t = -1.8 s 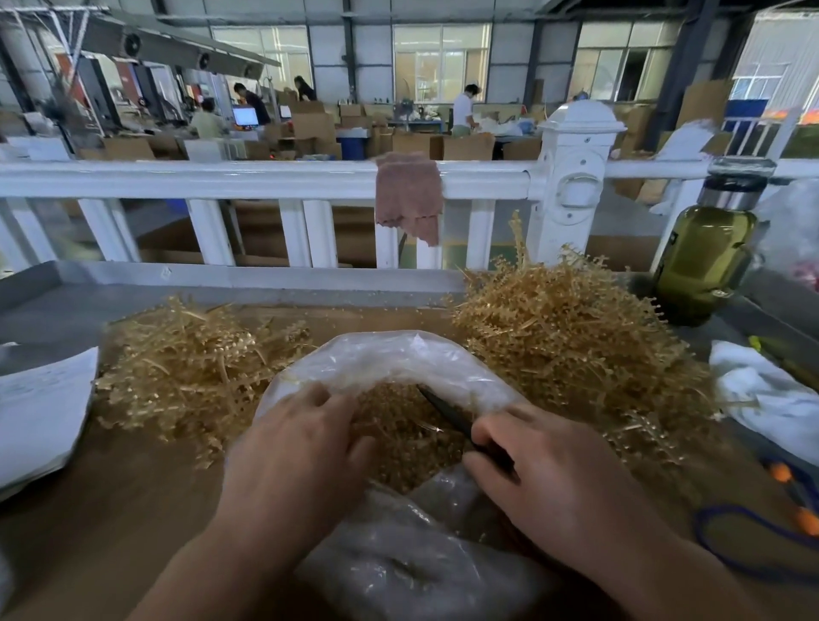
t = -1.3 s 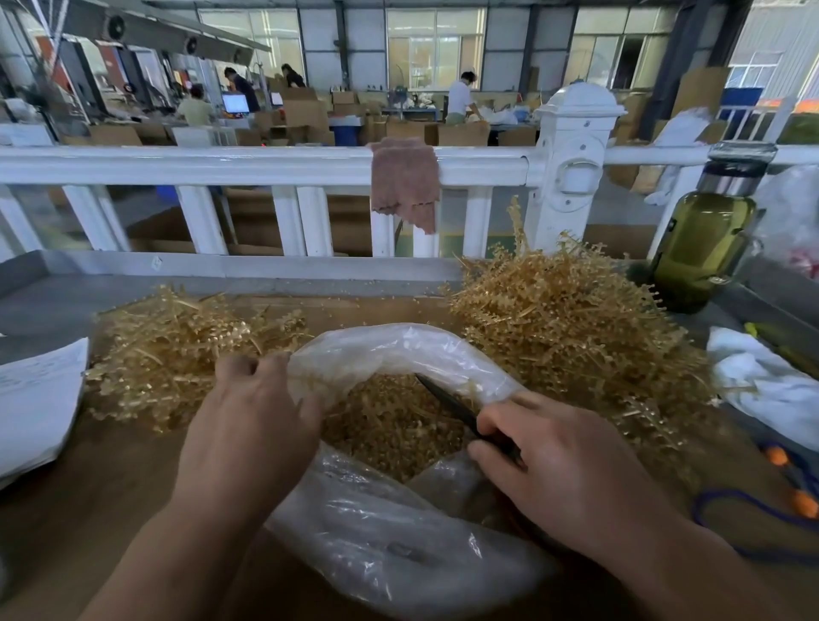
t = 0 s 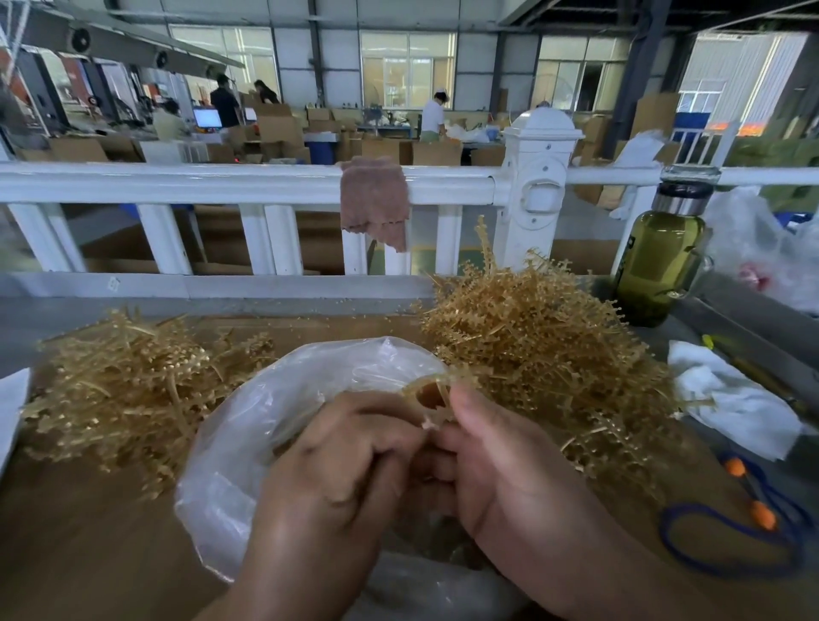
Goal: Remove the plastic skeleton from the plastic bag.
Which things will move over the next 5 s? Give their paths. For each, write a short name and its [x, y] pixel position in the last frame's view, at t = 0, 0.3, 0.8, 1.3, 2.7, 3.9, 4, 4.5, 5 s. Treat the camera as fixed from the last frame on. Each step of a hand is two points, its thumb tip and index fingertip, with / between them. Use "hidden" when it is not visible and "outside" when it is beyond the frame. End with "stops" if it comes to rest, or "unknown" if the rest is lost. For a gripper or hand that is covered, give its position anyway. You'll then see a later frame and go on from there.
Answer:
scissors with red-brown handles: hidden [472, 512] [472, 512] [472, 512] [472, 512] [472, 512] [472, 512] [472, 512] [473, 477]
golden branched plastic skeleton: [431, 394] [453, 377] [412, 410] [402, 409] [417, 407] [402, 425] [401, 427] [393, 421] [359, 408]
left hand: [409, 438]/[420, 441] [439, 469]/[446, 441] [383, 410]/[383, 415] [377, 435]/[371, 389] [347, 392]/[381, 387] [429, 467]/[408, 416] [423, 476]/[407, 427] [399, 455]/[392, 414] [368, 420]/[371, 418]
right hand: [446, 382]/[394, 406] [459, 390]/[424, 390] [436, 420]/[414, 444] [450, 402]/[423, 419] [448, 410]/[438, 398] [440, 419]/[431, 443] [441, 416]/[430, 435] [440, 429]/[421, 440] [459, 469]/[467, 438]

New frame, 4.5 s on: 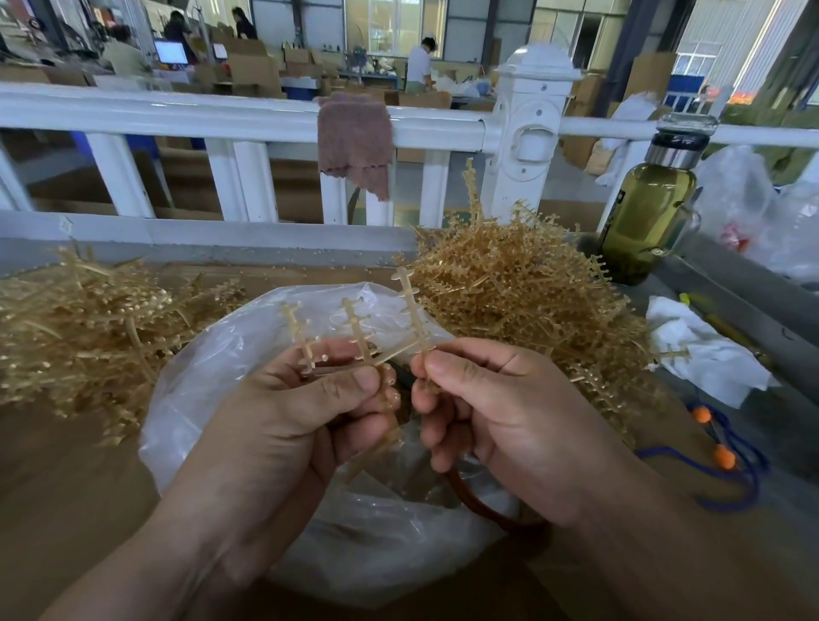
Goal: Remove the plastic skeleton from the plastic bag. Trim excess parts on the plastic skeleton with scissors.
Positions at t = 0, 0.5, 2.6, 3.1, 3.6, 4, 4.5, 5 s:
scissors with red-brown handles: [450, 464] [454, 419] hidden hidden [452, 426] [458, 416] [494, 355] [509, 350]
golden branched plastic skeleton: [371, 359] [335, 346] [300, 298] [301, 300] [280, 293] [286, 298] [401, 373] [430, 368]
left hand: [377, 392]/[371, 352] [345, 357]/[348, 357] [338, 338]/[322, 322] [350, 360]/[323, 331] [314, 331]/[300, 322] [323, 342]/[304, 328] [434, 421]/[409, 371] [441, 407]/[432, 354]
right hand: [421, 368]/[401, 380] [439, 412]/[448, 384] unknown

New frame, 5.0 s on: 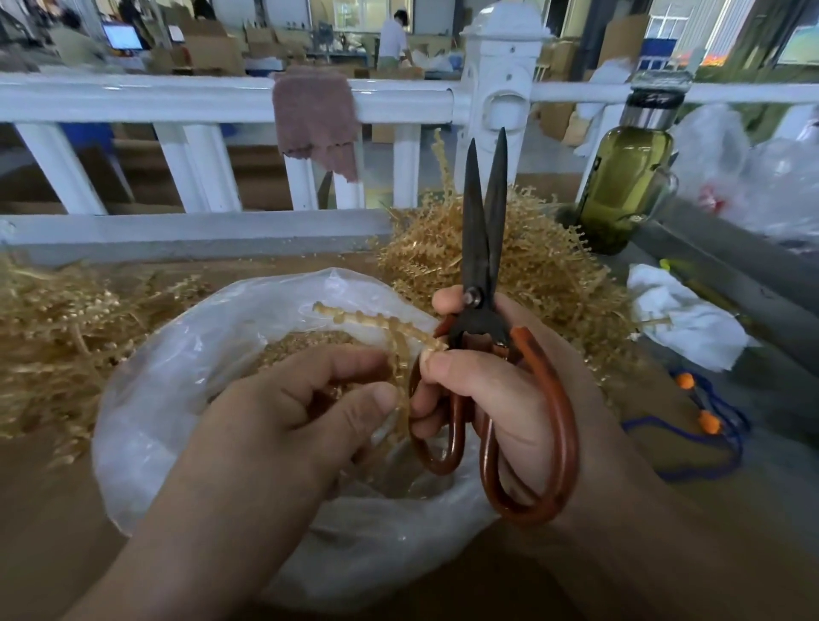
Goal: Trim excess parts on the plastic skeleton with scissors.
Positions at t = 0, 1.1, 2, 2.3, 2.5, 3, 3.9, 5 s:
scissors with red-brown handles: [479, 330] [484, 332] [465, 363] [463, 360] [456, 360] [487, 359] [465, 416] [470, 415]
golden branched plastic skeleton: [394, 356] [391, 350] [401, 387] [407, 387] [389, 371] [307, 350] [261, 316] [265, 320]
left hand: [406, 398]/[396, 340] [432, 452]/[381, 339] [419, 451]/[439, 411] [447, 445]/[444, 410] [405, 412]/[391, 398] [318, 388]/[312, 395] [257, 332]/[261, 349] [259, 315]/[271, 332]
right hand: [430, 360]/[431, 301] [441, 372]/[420, 310] [420, 388]/[402, 355] [417, 382]/[402, 357] [405, 390]/[400, 363] [461, 382]/[436, 336] [418, 479]/[419, 407] [438, 473]/[416, 390]

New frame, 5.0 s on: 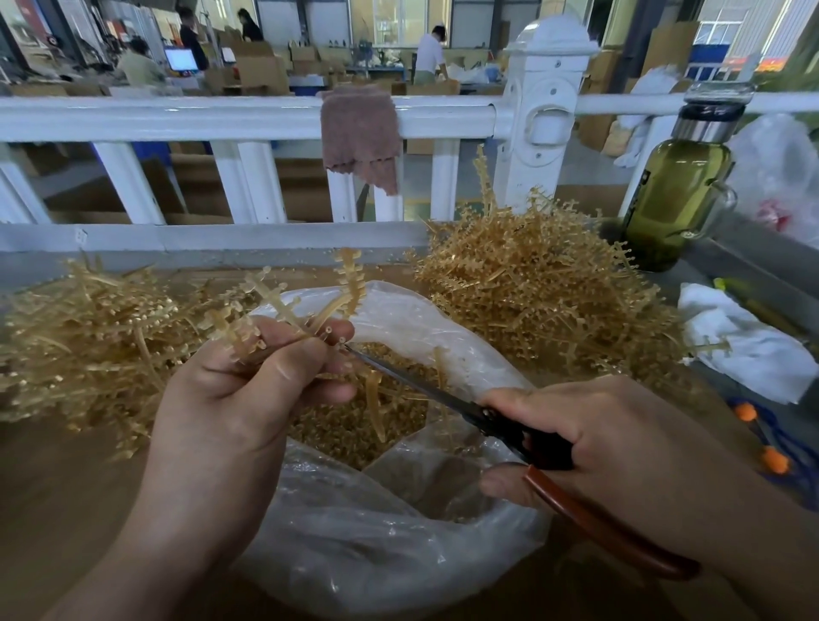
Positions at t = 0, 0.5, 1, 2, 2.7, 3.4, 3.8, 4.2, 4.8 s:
left hand: [310, 328]/[319, 344] [315, 345]/[325, 365] [312, 346]/[326, 368] [328, 360]/[338, 371] [320, 353]/[330, 373] [337, 356]/[341, 376] [339, 359]/[346, 373] [331, 357]/[343, 378] [339, 358]/[336, 379]
right hand: [482, 497]/[457, 408] [481, 491]/[457, 418] [474, 477]/[462, 433] [469, 478]/[459, 427] [463, 469]/[464, 445] [465, 482]/[459, 416] [466, 479]/[462, 439] [466, 472]/[463, 440] [464, 469]/[477, 442]

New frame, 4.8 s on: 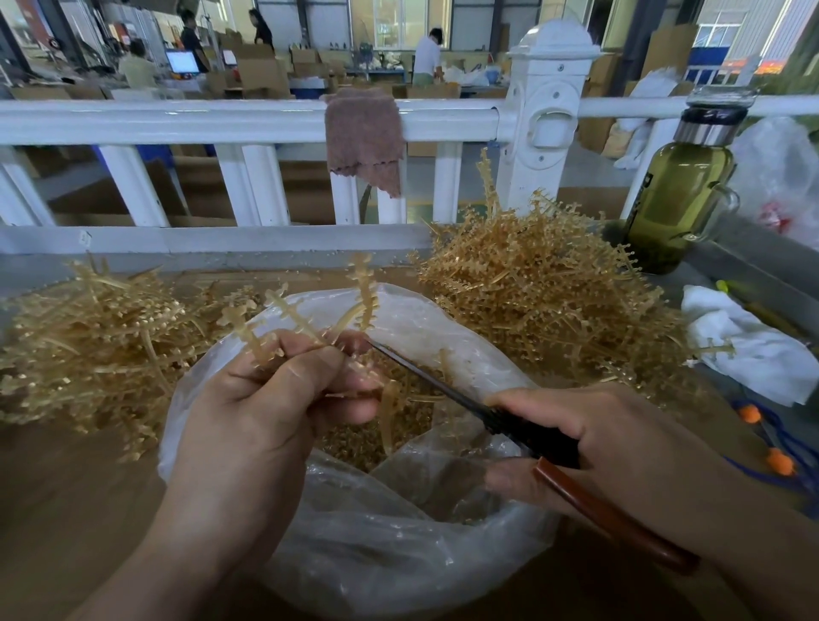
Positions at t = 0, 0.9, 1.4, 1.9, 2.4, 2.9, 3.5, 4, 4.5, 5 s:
scissors with red-brown handles: [522, 434] [499, 438] [500, 435] [503, 440] [499, 441] [497, 439] [497, 443] [487, 443] stops
golden branched plastic skeleton: [329, 341] [339, 345] [339, 348] [348, 354] [349, 355] [349, 353] [351, 356] [349, 351] [358, 358] [356, 361]
left hand: [349, 360]/[348, 381] [345, 349]/[348, 354] [330, 348]/[338, 353] [347, 360]/[340, 361] [349, 358]/[338, 352] [341, 358]/[346, 355] [345, 360]/[345, 361] [326, 343]/[331, 354] [343, 350]/[341, 361] [338, 355]/[344, 368]
right hand: [477, 470]/[487, 443] [462, 468]/[459, 433] [465, 474]/[466, 423] [468, 472]/[462, 407] [459, 467]/[465, 415] [457, 460]/[461, 424] [460, 463]/[468, 451] [445, 473]/[458, 441] [451, 469]/[454, 435] [449, 464]/[478, 464]

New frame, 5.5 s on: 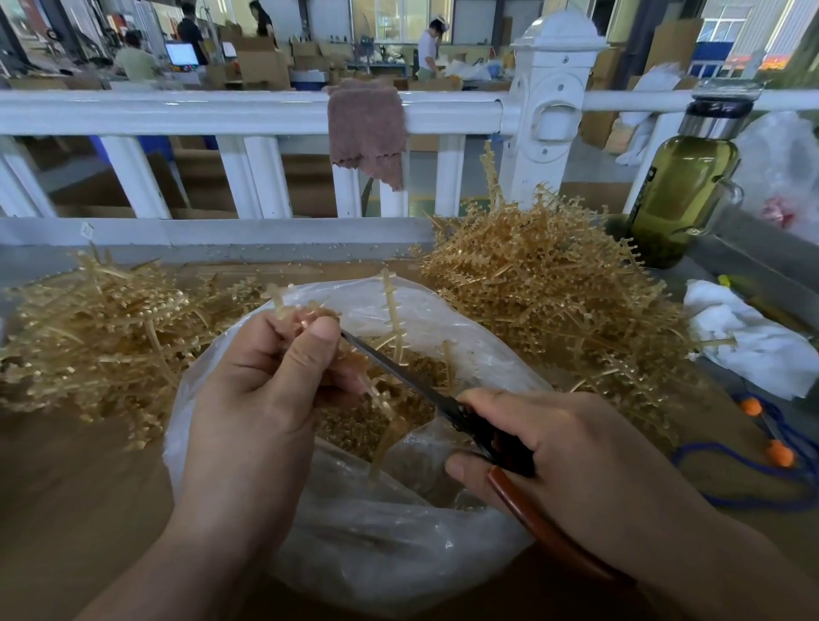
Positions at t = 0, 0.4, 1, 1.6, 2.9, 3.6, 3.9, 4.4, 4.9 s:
golden branched plastic skeleton: [354, 351] [354, 348] [368, 360] [366, 363] [369, 369] [374, 379] [372, 382] [369, 383] [369, 372]
left hand: [322, 323]/[337, 336] [325, 330]/[333, 340] [342, 339]/[365, 356] [340, 339]/[365, 356] [330, 331]/[349, 346] [328, 340]/[352, 362] [330, 343]/[352, 354] [331, 344]/[353, 358] [340, 337]/[361, 359]
right hand: [451, 462]/[469, 445] [446, 461]/[450, 423] [452, 458]/[451, 408] [457, 448]/[468, 450] [463, 460]/[472, 443] [456, 467]/[451, 425] [450, 464]/[464, 445] [449, 459]/[469, 466] [452, 442]/[462, 432]

